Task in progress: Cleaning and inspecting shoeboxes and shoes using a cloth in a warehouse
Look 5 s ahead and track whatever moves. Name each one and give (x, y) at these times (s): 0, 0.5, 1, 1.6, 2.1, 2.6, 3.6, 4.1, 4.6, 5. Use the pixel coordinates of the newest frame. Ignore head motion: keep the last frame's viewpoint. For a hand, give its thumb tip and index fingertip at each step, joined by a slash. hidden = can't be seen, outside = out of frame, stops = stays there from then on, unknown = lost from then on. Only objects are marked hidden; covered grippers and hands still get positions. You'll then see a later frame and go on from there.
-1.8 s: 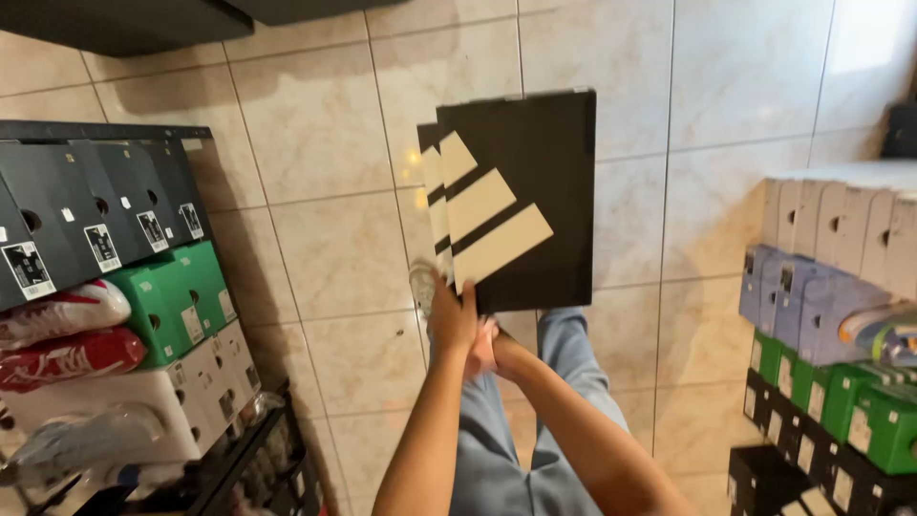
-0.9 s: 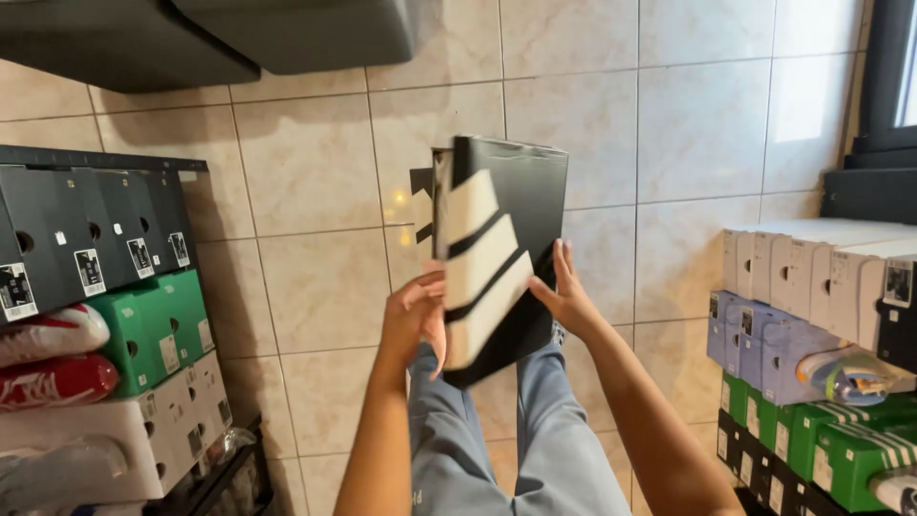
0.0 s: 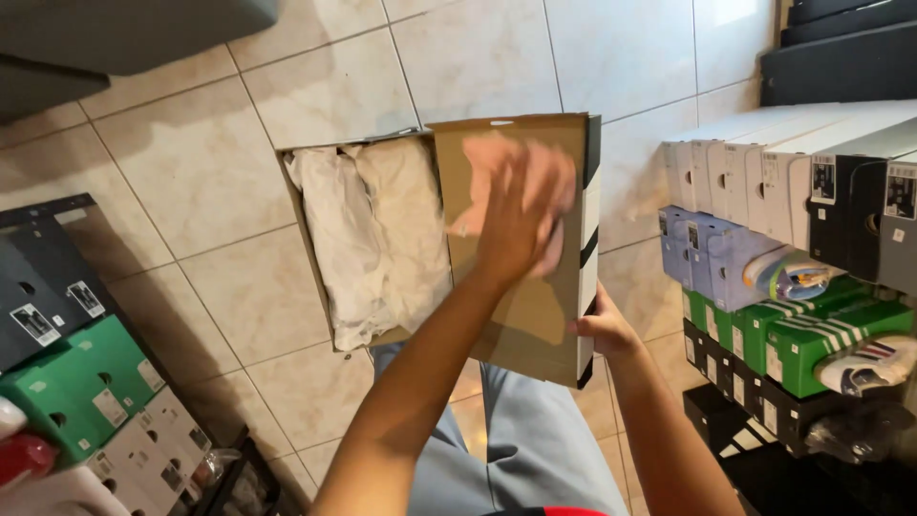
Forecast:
pink cleaning cloth: (516, 193) (498, 325) (468, 169) (328, 329) (425, 370) (351, 305) (351, 452) (440, 485) outside outside
black Adidas shoebox: (437, 244) (442, 240) (434, 242) (366, 230) (393, 245) (407, 246) (482, 345) (589, 512) outside outside
left hand: (561, 211)/(556, 170) (527, 372)/(536, 362) (485, 149)/(476, 127) (326, 300)/(287, 281) (423, 347)/(428, 345) (326, 303)/(291, 273) (317, 406)/(345, 330) (459, 428)/(464, 425) outside outside
right hand: (562, 330)/(563, 269) (575, 318)/(567, 258) (550, 339)/(551, 279) (407, 281)/(446, 239) (454, 194)/(486, 159) (529, 254)/(538, 238) (583, 361)/(570, 338) outside outside outside

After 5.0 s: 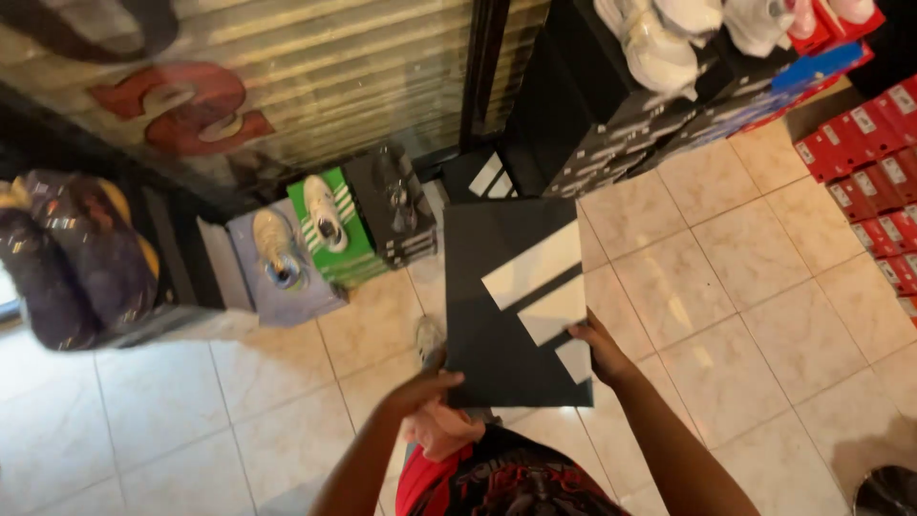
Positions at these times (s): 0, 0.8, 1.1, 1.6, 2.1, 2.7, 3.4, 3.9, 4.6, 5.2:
pink cleaning cloth: (441, 427) (492, 267) (487, 256) (484, 249) (493, 257) (496, 247) (438, 354) outside outside outside
black Adidas shoebox: (516, 301) (488, 181) (486, 179) (484, 172) (486, 179) stops
left hand: (460, 378)/(455, 340) (490, 237)/(473, 236) (488, 229)/(471, 230) (473, 215)/(464, 228) (460, 241)/(480, 238) (473, 240)/(481, 246) (448, 367)/(432, 356) outside outside outside
right hand: (569, 331)/(562, 307) (537, 221)/(542, 219) (533, 215)/(537, 215) (527, 205)/(520, 213) (525, 209)/(517, 219) (526, 227)/(531, 220) (449, 344)/(412, 327) outside outside outside

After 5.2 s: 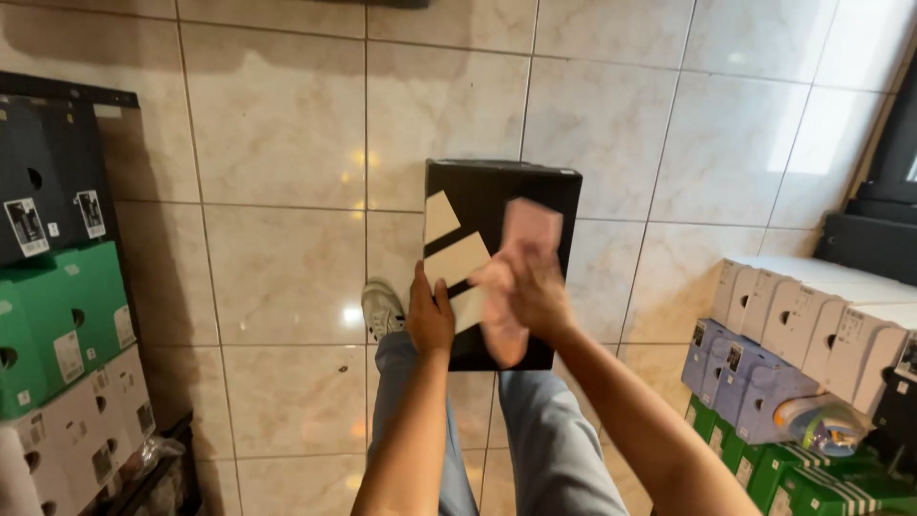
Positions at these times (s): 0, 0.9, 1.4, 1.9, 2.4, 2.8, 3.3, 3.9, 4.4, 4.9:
pink cleaning cloth: (516, 280) (443, 200) (499, 217) (533, 280) (479, 404) (433, 401) (420, 234) (438, 338) (646, 216) (661, 255)
black Adidas shoebox: (497, 265) (500, 262) (495, 269) (479, 268) (466, 272) (502, 274) (508, 264) (506, 294) (558, 298) (549, 296)
left hand: (438, 281)/(419, 259) (447, 280)/(423, 261) (438, 284)/(414, 266) (435, 278)/(409, 263) (433, 285)/(408, 268) (449, 364)/(432, 318) (416, 219)/(427, 218) (431, 352)/(428, 334) (634, 225)/(647, 195) (667, 280)/(666, 239)
right hand: (508, 291)/(504, 258) (410, 164)/(437, 169) (495, 228)/(478, 196) (557, 276)/(550, 270) (465, 375)/(465, 369) (427, 413)/(418, 405) (507, 302)/(571, 239) (542, 295)/(568, 255) (652, 398)/(670, 317) (657, 402)/(661, 335)

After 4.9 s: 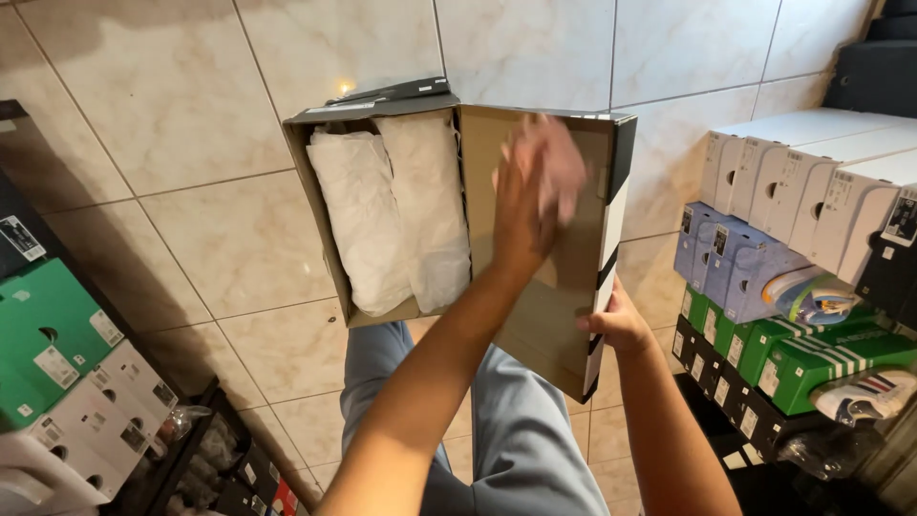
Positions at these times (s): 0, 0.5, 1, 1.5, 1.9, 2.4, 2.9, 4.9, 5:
pink cleaning cloth: (547, 169) (513, 323) (259, 303) (363, 340) (304, 270) (299, 289) (265, 373) outside outside
black Adidas shoebox: (461, 229) (468, 229) (394, 211) (406, 197) (407, 197) (405, 205) (413, 238) (709, 504) (706, 491)
left hand: (560, 197)/(548, 150) (516, 322)/(524, 325) (274, 280)/(273, 292) (392, 331)/(395, 335) (305, 222)/(273, 211) (329, 254)/(320, 248) (281, 328)/(289, 341) outside outside
right hand: (574, 322)/(579, 251) (568, 328)/(578, 270) (409, 262)/(414, 222) (430, 207)/(427, 131) (486, 217)/(530, 205) (501, 216)/(505, 200) (544, 320)/(552, 255) outside outside

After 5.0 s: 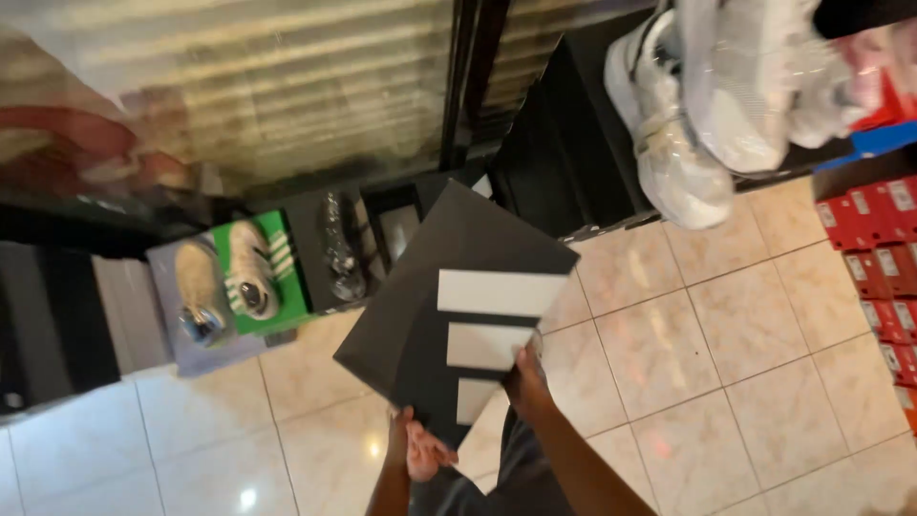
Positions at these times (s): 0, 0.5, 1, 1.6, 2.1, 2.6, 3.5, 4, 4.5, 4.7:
pink cleaning cloth: (426, 450) (502, 360) (505, 332) (466, 309) (464, 299) (467, 301) outside outside outside outside
black Adidas shoebox: (456, 308) (469, 256) (475, 236) (470, 226) (474, 221) (454, 215) (454, 215) hidden hidden hidden
left hand: (407, 416)/(421, 430) (479, 346)/(482, 355) (498, 312)/(488, 309) (454, 279)/(438, 282) (454, 274)/(437, 266) (446, 277)/(435, 273) outside outside outside outside
right hand: (516, 345)/(513, 320) (506, 256)/(508, 244) (511, 234)/(516, 238) (531, 263)/(519, 265) (524, 273)/(523, 273) (478, 299)/(471, 296) outside outside outside outside

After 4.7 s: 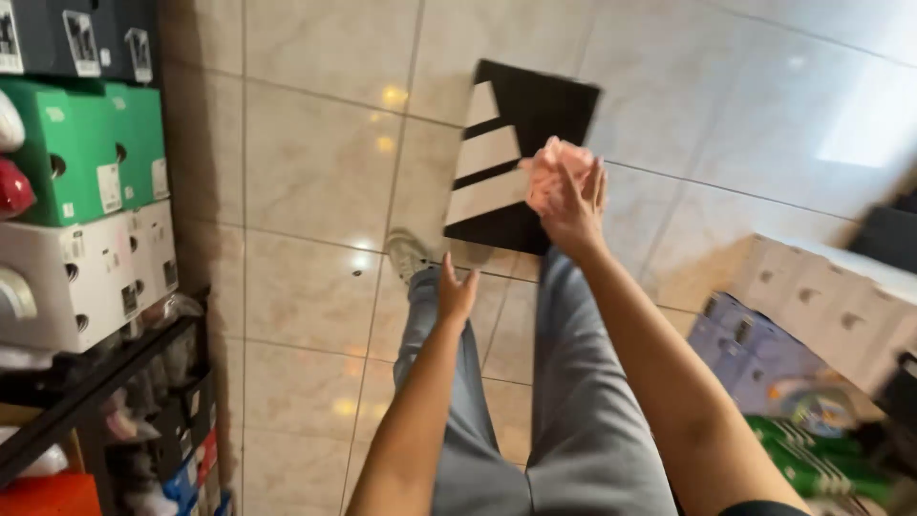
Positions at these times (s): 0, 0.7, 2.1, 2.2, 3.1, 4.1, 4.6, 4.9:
pink cleaning cloth: (559, 175) (526, 47) (560, 70) (577, 82) (402, 243) (470, 69) (610, 131) (626, 130)
black Adidas shoebox: (519, 158) (515, 156) (513, 158) (510, 160) (520, 159) (525, 156) (552, 166) (575, 178)
left hand: (475, 269)/(445, 256) (478, 214)/(440, 229) (477, 220)/(437, 235) (475, 222)/(436, 236) (470, 221)/(434, 233) (480, 55)/(477, 53) (622, 152)/(607, 121) (662, 166)/(653, 137)
right hand: (542, 212)/(561, 165) (502, 77)/(506, 39) (552, 70)/(561, 82) (578, 73)/(580, 88) (456, 293)/(461, 290) (525, 190)/(592, 157) (582, 270)/(627, 212) (645, 273)/(676, 227)

